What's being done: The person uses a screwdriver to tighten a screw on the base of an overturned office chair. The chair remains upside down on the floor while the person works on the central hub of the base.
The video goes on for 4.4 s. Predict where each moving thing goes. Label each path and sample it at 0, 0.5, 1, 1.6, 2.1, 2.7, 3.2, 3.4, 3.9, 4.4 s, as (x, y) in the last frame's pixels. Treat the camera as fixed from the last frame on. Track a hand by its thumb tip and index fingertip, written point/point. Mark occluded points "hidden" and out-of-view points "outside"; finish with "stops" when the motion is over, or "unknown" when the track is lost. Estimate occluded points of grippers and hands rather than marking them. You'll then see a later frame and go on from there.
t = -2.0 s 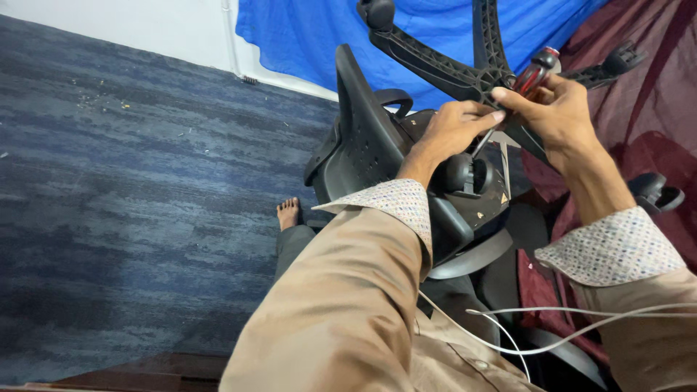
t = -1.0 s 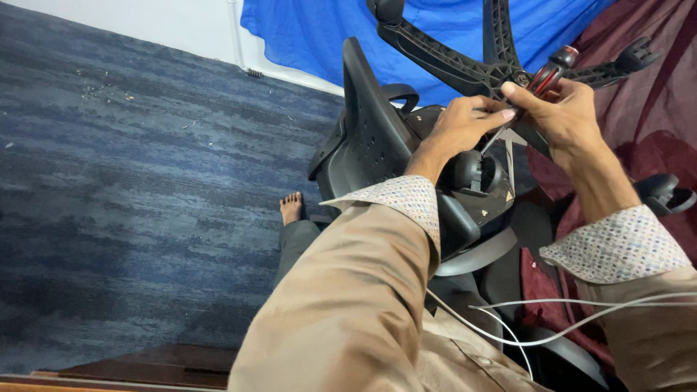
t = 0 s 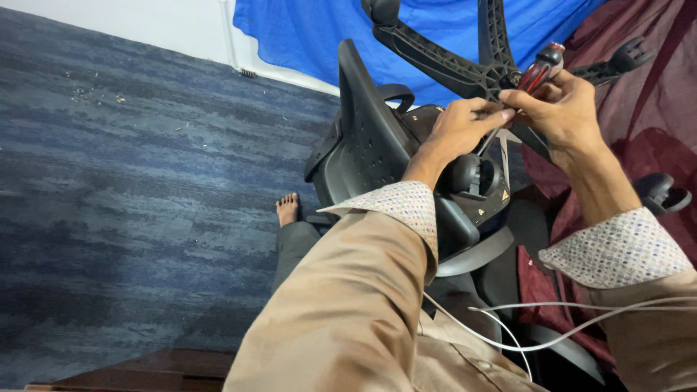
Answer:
red and black screwdriver: (525, 88) (524, 86) (523, 88) (522, 88) (521, 90) (520, 92) (519, 88) (514, 84) (495, 83) (499, 85)
left hand: (508, 115)/(499, 115) (514, 120)/(494, 110) (510, 120)/(494, 112) (508, 116)/(497, 114) (509, 119)/(498, 117) (504, 118)/(497, 124) (502, 111)/(493, 114) (508, 114)/(494, 114) (499, 107)/(487, 113) (494, 104)/(488, 111)
right hand: (507, 92)/(518, 81) (505, 90)/(516, 79) (507, 87)/(516, 82) (511, 86)/(521, 78) (507, 93)/(516, 82) (523, 86)/(517, 78) (521, 74)/(515, 72) (516, 83)/(511, 76) (508, 90)/(504, 71) (518, 78)/(499, 74)

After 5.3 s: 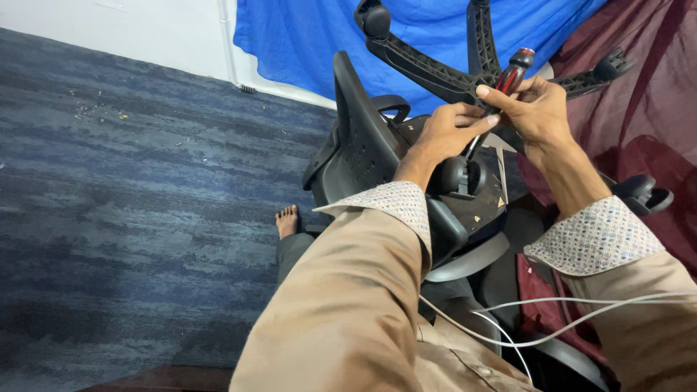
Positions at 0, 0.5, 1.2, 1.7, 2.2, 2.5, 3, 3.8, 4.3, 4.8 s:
right hand: (483, 89)/(500, 86) (484, 82)/(504, 77) (487, 84)/(509, 79) (487, 90)/(507, 81) (496, 89)/(514, 73) (510, 90)/(510, 77) (509, 91)/(509, 76) (488, 85)/(507, 77) (494, 89)/(510, 76) (495, 89)/(509, 76)

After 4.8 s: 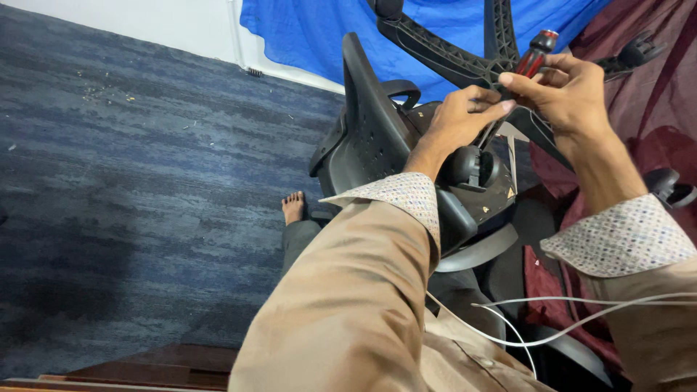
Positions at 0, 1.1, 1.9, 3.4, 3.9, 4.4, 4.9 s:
left hand: (507, 107)/(492, 101) (510, 109)/(500, 104) (511, 107)/(502, 112) (510, 107)/(492, 103) (510, 107)/(491, 102) (510, 110)/(488, 104) (509, 106)/(499, 112)
right hand: (509, 76)/(524, 63) (504, 74)/(520, 67) (519, 82)/(517, 68) (508, 76)/(510, 63) (508, 80)/(512, 66) (509, 82)/(511, 72) (516, 82)/(518, 67)

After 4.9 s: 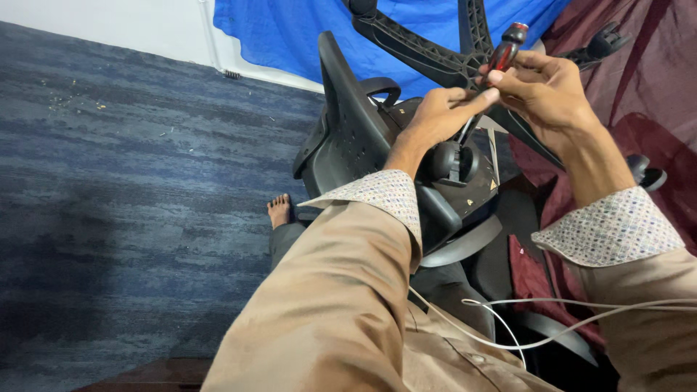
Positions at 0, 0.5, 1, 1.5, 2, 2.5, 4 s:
left hand: (490, 98)/(481, 105) (477, 96)/(473, 115) (473, 100)/(474, 106) (466, 98)/(472, 117) (472, 103)/(470, 106) (477, 103)/(474, 110) (482, 103)/(481, 105)
right hand: (495, 74)/(497, 59) (494, 74)/(487, 60) (487, 79)/(477, 70) (493, 78)/(484, 66) (497, 70)/(486, 63) (483, 76)/(489, 62) (476, 75)/(488, 62)

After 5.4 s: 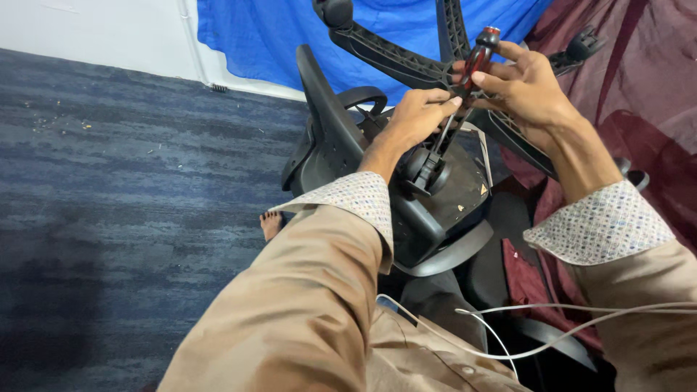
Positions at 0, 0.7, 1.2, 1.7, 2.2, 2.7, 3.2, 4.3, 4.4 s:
red and black screwdriver: (468, 77) (484, 75) (496, 76) (490, 77) (488, 73) (487, 74) (487, 76) (490, 82) (493, 81)
left hand: (461, 100)/(460, 103) (481, 109)/(463, 99) (479, 106)/(470, 99) (483, 106)/(473, 102) (477, 97)/(470, 104) (481, 95)/(467, 97) (485, 103)/(471, 100) (484, 110)/(462, 106) (478, 103)/(470, 108)
right hand: (480, 78)/(483, 48) (467, 72)/(480, 59) (481, 69)/(493, 62) (473, 68)/(484, 65) (482, 63)/(486, 57) (482, 75)/(483, 60) (483, 77)/(479, 69) (484, 82)/(487, 74) (477, 82)/(487, 77)

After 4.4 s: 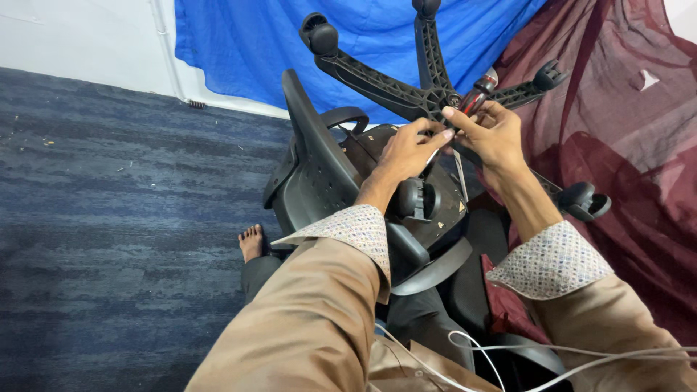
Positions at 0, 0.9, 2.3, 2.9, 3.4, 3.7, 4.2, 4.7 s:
left hand: (451, 131)/(443, 133) (463, 134)/(445, 130) (454, 132)/(450, 147) (459, 136)/(442, 131) (459, 137)/(441, 132) (451, 135)/(446, 139) (451, 135)/(448, 138) (447, 130)/(441, 139)
right hand: (450, 111)/(458, 105) (463, 106)/(462, 99) (469, 109)/(463, 98) (459, 115)/(461, 100) (455, 109)/(459, 102) (465, 107)/(455, 99) (464, 105)/(456, 95) (466, 112)/(460, 103)

